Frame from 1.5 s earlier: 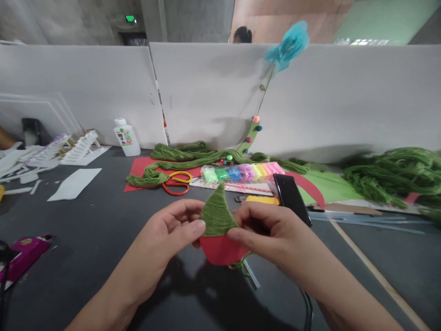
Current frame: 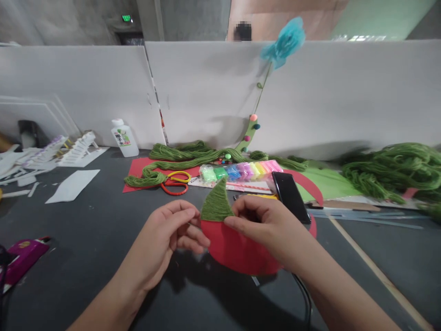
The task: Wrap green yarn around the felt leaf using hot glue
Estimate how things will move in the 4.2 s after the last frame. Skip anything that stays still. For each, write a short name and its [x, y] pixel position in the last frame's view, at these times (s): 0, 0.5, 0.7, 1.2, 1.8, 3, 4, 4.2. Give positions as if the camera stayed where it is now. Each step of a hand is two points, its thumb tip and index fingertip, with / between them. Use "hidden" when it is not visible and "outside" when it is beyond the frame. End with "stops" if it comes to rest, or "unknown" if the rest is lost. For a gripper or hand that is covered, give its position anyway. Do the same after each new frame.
green yarn strand: [219, 219] [223, 221] [221, 226] [219, 230] [218, 236] [218, 220] [216, 232] [215, 233]
left hand: [199, 209]/[197, 216] [205, 212]/[203, 210] [210, 220]/[215, 224] [213, 230]/[213, 239] [208, 237]/[212, 228] [209, 220]/[202, 220] [210, 235]/[205, 242] [211, 234]/[205, 245]
right hand: [225, 217]/[239, 223] [229, 219]/[245, 225] [230, 223]/[246, 229] [228, 228]/[241, 232] [227, 233]/[241, 235] [226, 218]/[240, 225] [226, 229]/[239, 234] [226, 228]/[235, 231]

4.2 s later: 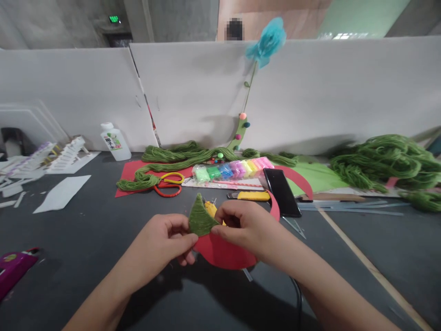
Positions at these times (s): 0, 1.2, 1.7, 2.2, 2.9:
red crescent cutout with yarn-wrapped tip: [220, 247] [186, 179] [201, 181] [197, 185] [194, 184]
yellow hot glue gun: [211, 211] [227, 222] [234, 211] [234, 219] [231, 224]
green yarn strand: [205, 233] [204, 256] [202, 258] stops
left hand: [200, 234]/[195, 245] [166, 190]/[159, 196] [177, 200]/[174, 206] [175, 201]/[173, 210] [175, 201]/[176, 206]
right hand: [216, 227]/[224, 229] [244, 230]/[228, 220] [217, 224]/[216, 223] [215, 232]/[214, 229] [213, 235]/[221, 239]

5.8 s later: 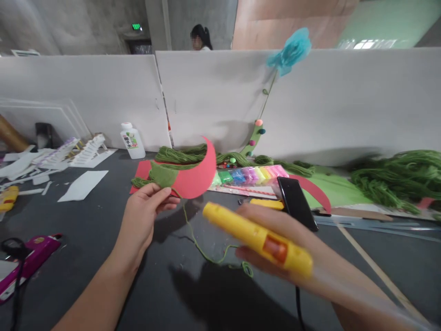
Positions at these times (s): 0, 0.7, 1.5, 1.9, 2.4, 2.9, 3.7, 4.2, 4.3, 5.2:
red crescent cutout with yarn-wrapped tip: [191, 181] [210, 195] [216, 216] [221, 239] [228, 248] [229, 243] [226, 248] [224, 250] [224, 250] [224, 263]
yellow hot glue gun: [259, 239] [233, 257] [202, 278] stops
green yarn strand: [214, 260] [201, 232] [219, 224] [221, 226] [221, 228] [221, 221] [219, 227] [216, 228] [216, 228] [217, 241]
left hand: [174, 188]/[171, 192] [195, 200]/[195, 203] [205, 219]/[207, 223] [209, 223]/[210, 230] [209, 224]/[212, 226] [207, 220]/[207, 225] [208, 227]/[214, 218] [208, 229]/[210, 228] [209, 230]/[211, 229] [213, 246]/[225, 236]

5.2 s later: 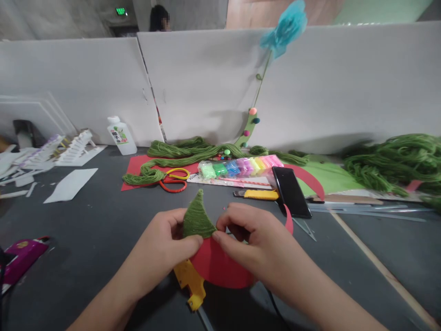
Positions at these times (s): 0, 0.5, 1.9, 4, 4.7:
red crescent cutout with yarn-wrapped tip: [215, 257] [213, 249] [186, 198] [201, 194] [202, 194]
yellow hot glue gun: [191, 280] [191, 280] [232, 214] hidden [229, 226]
green yarn strand: [208, 235] [211, 231] [213, 247] [206, 238] [205, 238]
left hand: [204, 240]/[217, 229] [203, 233]/[209, 226] [175, 194]/[175, 189] [181, 199]/[181, 196] [181, 200]/[182, 196]
right hand: [221, 232]/[224, 241] [221, 230]/[216, 226] [213, 223]/[215, 228] unknown

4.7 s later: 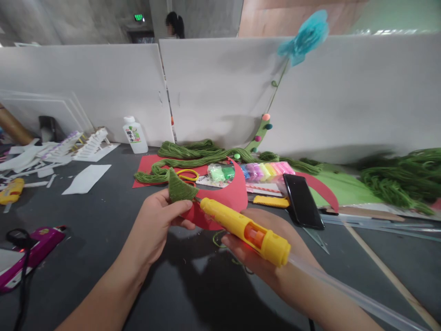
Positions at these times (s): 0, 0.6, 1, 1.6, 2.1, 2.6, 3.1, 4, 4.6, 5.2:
red crescent cutout with yarn-wrapped tip: [217, 197] [217, 197] [217, 197] [214, 207] [200, 189] [215, 194] [219, 200] [228, 257] [231, 263] [235, 270]
yellow hot glue gun: [246, 231] [246, 231] [246, 230] [267, 211] [197, 292] [203, 287] stops
green yarn strand: [219, 241] [219, 241] [219, 241] [224, 241] [207, 239] [206, 230] [217, 224] [226, 229] [228, 232] [230, 233]
left hand: [197, 201]/[197, 198] [197, 200]/[197, 198] [197, 200]/[197, 198] [193, 199]/[192, 196] [181, 187]/[178, 185] [197, 196]/[195, 193] [198, 201]/[197, 199] [216, 226]/[224, 225] [215, 229]/[228, 216] [220, 232]/[232, 216]
right hand: [225, 232]/[234, 244] [224, 234]/[241, 248] [225, 232]/[243, 247] [239, 211]/[245, 219] [225, 293]/[208, 293] [214, 243]/[218, 243] [212, 239]/[215, 217] [237, 226]/[234, 233] [236, 228]/[234, 237] [235, 230]/[235, 237]

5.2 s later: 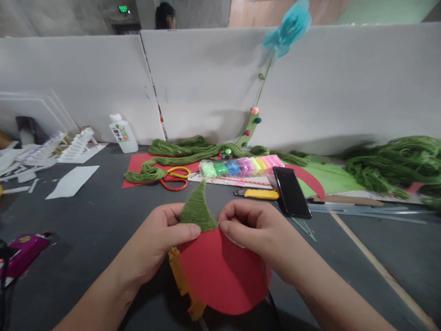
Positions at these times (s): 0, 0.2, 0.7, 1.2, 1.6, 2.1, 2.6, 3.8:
red crescent cutout with yarn-wrapped tip: [220, 263] [222, 263] [222, 267] [219, 245] [205, 237] [210, 244] [213, 253] [208, 238]
green yarn strand: [216, 227] [217, 227] [218, 235] [218, 229] [214, 231] [208, 227] [210, 224] [214, 213]
left hand: [206, 226]/[218, 210] [207, 228]/[218, 211] [204, 233]/[217, 214] [210, 219]/[213, 209] [203, 214]/[197, 191] [201, 217]/[205, 227] [202, 212]/[196, 232] [198, 209]/[193, 217]
right hand: [221, 223]/[221, 231] [222, 225]/[224, 232] [223, 234]/[221, 237] [226, 229]/[223, 237] [220, 232]/[218, 245] [215, 229]/[213, 239] [220, 221]/[221, 227] [227, 210]/[226, 193]

